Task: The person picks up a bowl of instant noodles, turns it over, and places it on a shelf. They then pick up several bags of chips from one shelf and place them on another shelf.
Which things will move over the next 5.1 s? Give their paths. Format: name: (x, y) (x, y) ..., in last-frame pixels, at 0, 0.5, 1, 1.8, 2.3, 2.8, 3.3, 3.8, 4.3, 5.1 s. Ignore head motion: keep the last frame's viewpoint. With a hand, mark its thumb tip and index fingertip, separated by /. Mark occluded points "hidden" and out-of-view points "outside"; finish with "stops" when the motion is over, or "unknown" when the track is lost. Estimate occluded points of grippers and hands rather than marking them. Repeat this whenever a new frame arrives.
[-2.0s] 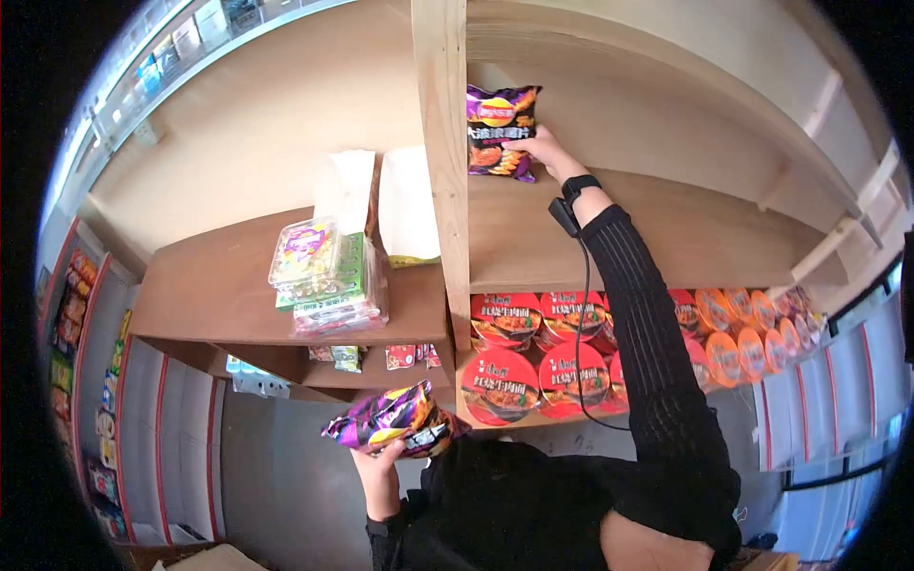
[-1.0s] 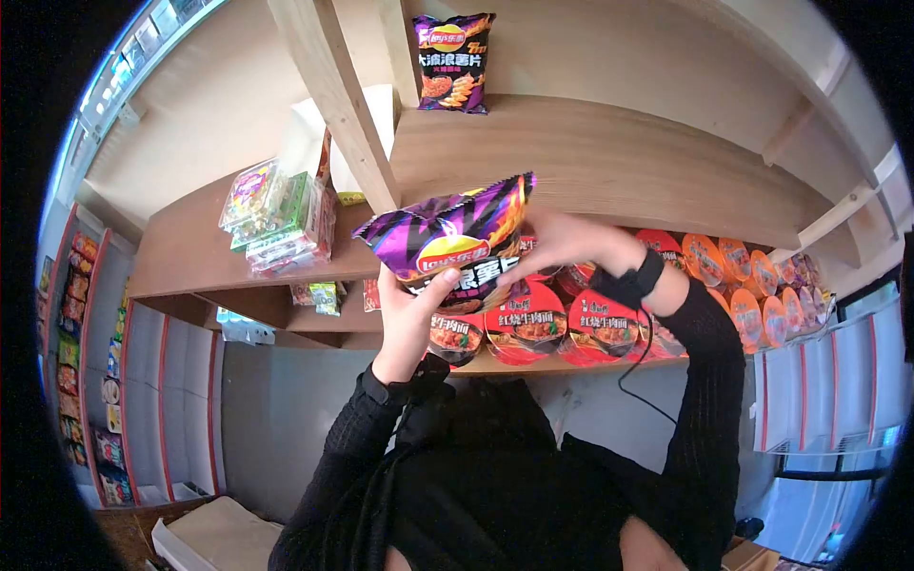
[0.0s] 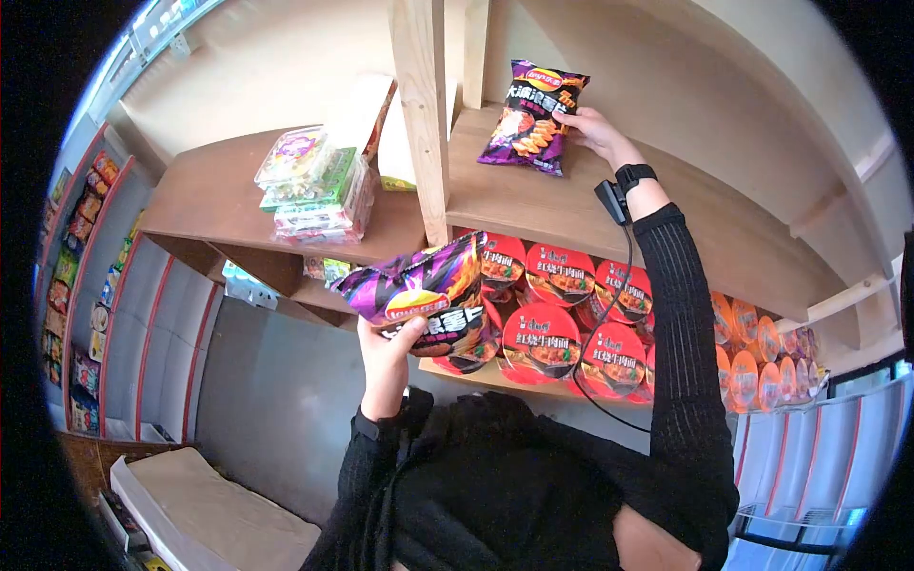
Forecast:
purple Lay's chip bag: (421, 297) (433, 296) (506, 193) (516, 135) (551, 122) stops
left hand: (420, 317)/(400, 288) (431, 319)/(410, 290) (475, 271)/(432, 210) (414, 349)/(414, 323) (324, 397)/(327, 381) (261, 440)/(263, 428) (203, 444)/(204, 436) (144, 418)/(145, 412) (128, 440)/(129, 435) (71, 399)/(67, 396)
right hand: (552, 112)/(552, 115) (537, 105)/(550, 103) (512, 237)/(517, 189) (515, 139)/(532, 120) (527, 169)/(578, 147) (247, 420)/(232, 388) (182, 376)/(175, 370) (127, 376)/(125, 378) (110, 419)/(111, 421) (86, 379)/(86, 380)

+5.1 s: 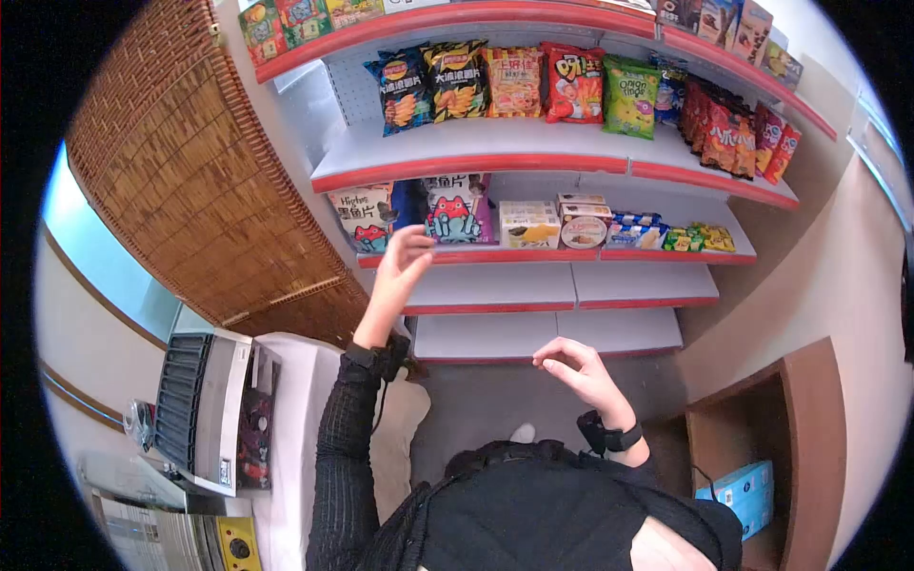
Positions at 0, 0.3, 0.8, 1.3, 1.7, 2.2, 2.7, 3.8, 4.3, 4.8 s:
blue Lay's chip bag: (401, 90) (401, 90) (401, 87) (370, 85) (498, 179) (553, 227) (550, 278) (632, 505) outside hidden
blue Lay's chip bag: hidden hidden hidden (409, 73) (409, 73) (409, 80) (394, 80) (709, 405) (723, 555) outside
left hand: (430, 259)/(424, 231) (414, 169)/(399, 147) (409, 103)/(369, 96) (374, 89)/(374, 92) (480, 208)/(496, 171) (404, 86)/(388, 77) (398, 87)/(393, 88) (690, 393)/(705, 396) (711, 543)/(722, 548) outside
right hand: (546, 365)/(537, 359) (544, 323)/(537, 319) (595, 316)/(591, 309) (546, 292)/(541, 285) (480, 244)/(495, 216) (524, 275)/(548, 256) (517, 315)/(554, 309) (593, 480)/(604, 515) outside outside

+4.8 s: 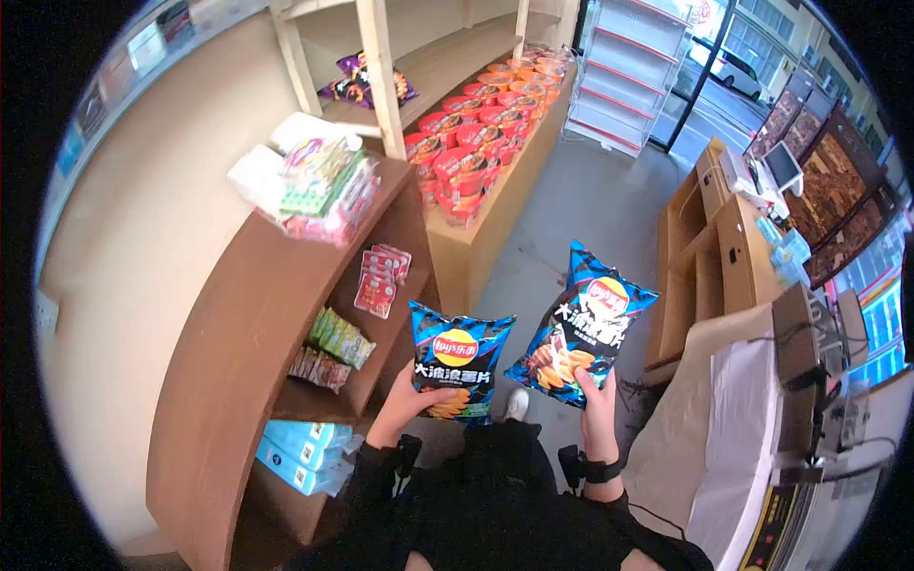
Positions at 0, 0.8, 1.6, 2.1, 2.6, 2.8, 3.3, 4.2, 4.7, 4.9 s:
blue Lay's chip bag: (586, 328) (502, 63) (420, 52) (415, 54) (474, 17) (474, 17) hidden hidden hidden hidden
blue Lay's chip bag: (457, 364) (460, 175) (472, 135) (488, 129) (479, 95) (468, 53) (426, 48) (415, 56) stops
left hand: (456, 393)/(445, 359) (464, 199)/(447, 183) (487, 151)/(465, 145) (506, 141)/(485, 140) (498, 111)/(476, 115) (498, 108)/(471, 103) (499, 132)/(474, 130) (498, 136)/(475, 133) (528, 223)/(505, 226) (550, 269)/(533, 275)
right hand: (578, 370)/(589, 347) (514, 92)/(520, 80) (421, 54)/(418, 54) (418, 78)/(407, 66) (512, 103)/(476, 96) (485, 69)/(469, 64) (432, 60)/(427, 47) (425, 74)/(422, 52) (477, 79)/(460, 65) (507, 171)/(480, 168)

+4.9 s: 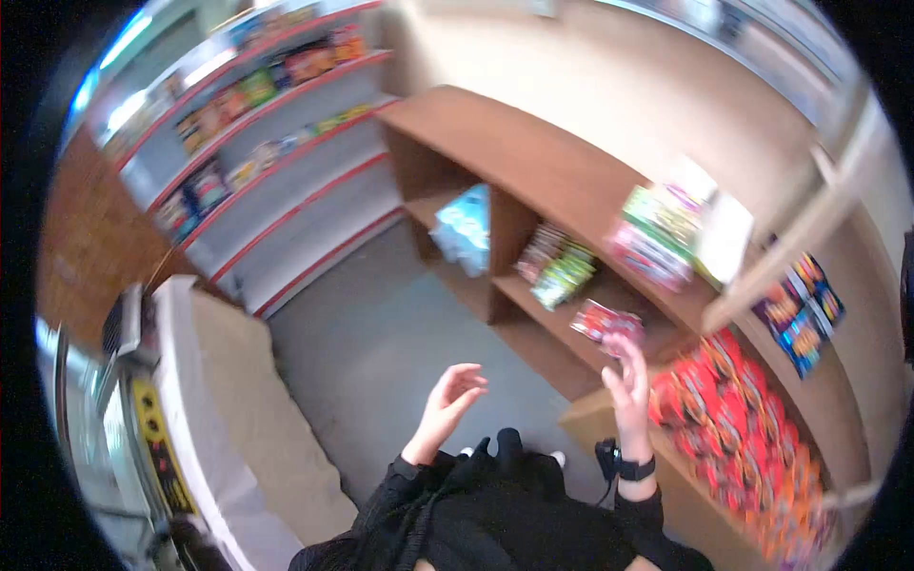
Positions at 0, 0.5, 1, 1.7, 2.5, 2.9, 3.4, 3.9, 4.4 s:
yellow and black Lay's chip bag: hidden (188, 133) (188, 133) (188, 133) (188, 133) (188, 133) (189, 133) (196, 137) (237, 146)
left hand: (479, 392)/(480, 369) (393, 401)/(394, 391) (290, 326)/(291, 320) (239, 259)/(241, 254) (198, 164)/(197, 155) (186, 146)/(176, 146) (189, 140)/(186, 144) (194, 149)/(197, 144) (192, 121)/(187, 117)
right hand: (604, 373)/(612, 340) (443, 409)/(434, 400) (318, 306)/(315, 305) (265, 249)/(263, 245) (250, 182)/(247, 179) (260, 174)/(260, 170) (259, 175)/(261, 169) (223, 166)/(231, 153) (228, 171)/(237, 162)

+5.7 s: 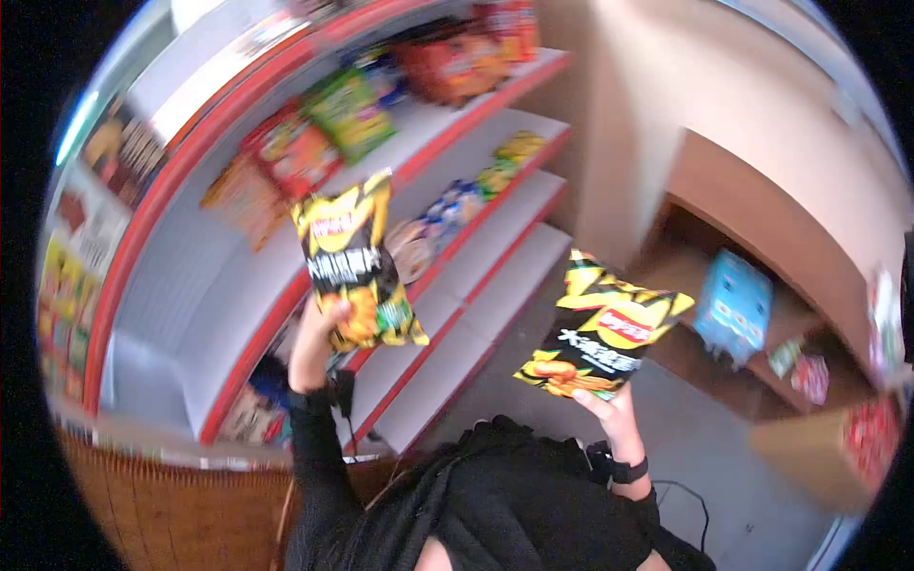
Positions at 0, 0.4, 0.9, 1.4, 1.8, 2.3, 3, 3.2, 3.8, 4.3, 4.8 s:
yellow and black Lay's chip bag: (600, 337) (595, 372) (557, 408) (582, 438) (686, 505) (807, 469) (899, 351) (905, 285) (882, 250) (875, 235) (873, 221)
yellow and black Lay's chip bag: (354, 266) (495, 274) (558, 285) (602, 336) (698, 421) (806, 404) (858, 327) (845, 301) (871, 339) (874, 347) (895, 326)
left hand: (348, 304)/(352, 279) (466, 286)/(484, 274) (536, 280)/(550, 285) (589, 320)/(597, 334) (680, 407)/(681, 410) (783, 401)/(784, 395) (838, 341)/(839, 314) (829, 322)/(822, 299) (862, 362)/(855, 336) (866, 373)/(860, 349) (878, 368)/(875, 334)
right hand: (576, 392)/(585, 354) (540, 423)/(582, 395) (499, 378)/(535, 394) (529, 401)/(561, 423) (652, 475)/(670, 492) (789, 464)/(800, 466) (888, 364)/(895, 363) unknown

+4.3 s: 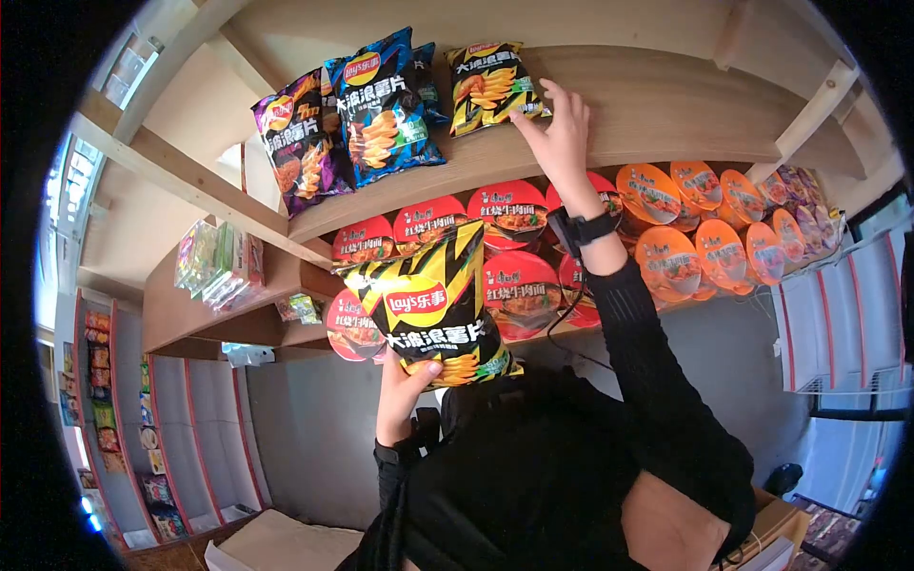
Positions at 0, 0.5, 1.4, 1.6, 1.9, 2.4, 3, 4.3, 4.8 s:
yellow and black Lay's chip bag: (491, 87) (476, 76) (476, 76) (476, 76) (476, 76) (476, 76) hidden hidden hidden
yellow and black Lay's chip bag: (433, 311) (434, 251) (484, 72) (481, 74) (478, 76) (477, 85) (477, 85) hidden hidden
left hand: (438, 362)/(417, 326) (458, 341)/(411, 294) (456, 371)/(426, 328) (453, 374)/(422, 332) (440, 379)/(407, 338) (380, 424)/(366, 393) (294, 500)/(290, 484) (198, 509)/(198, 504) (171, 504)/(171, 499)
right hand: (517, 117)/(542, 90) (493, 308)/(485, 243) (498, 119)/(531, 84) (502, 122)/(528, 86) (513, 119)/(527, 89) (525, 164)/(548, 126) (260, 478)/(243, 465) (183, 499)/(181, 500) (166, 498)/(163, 496)

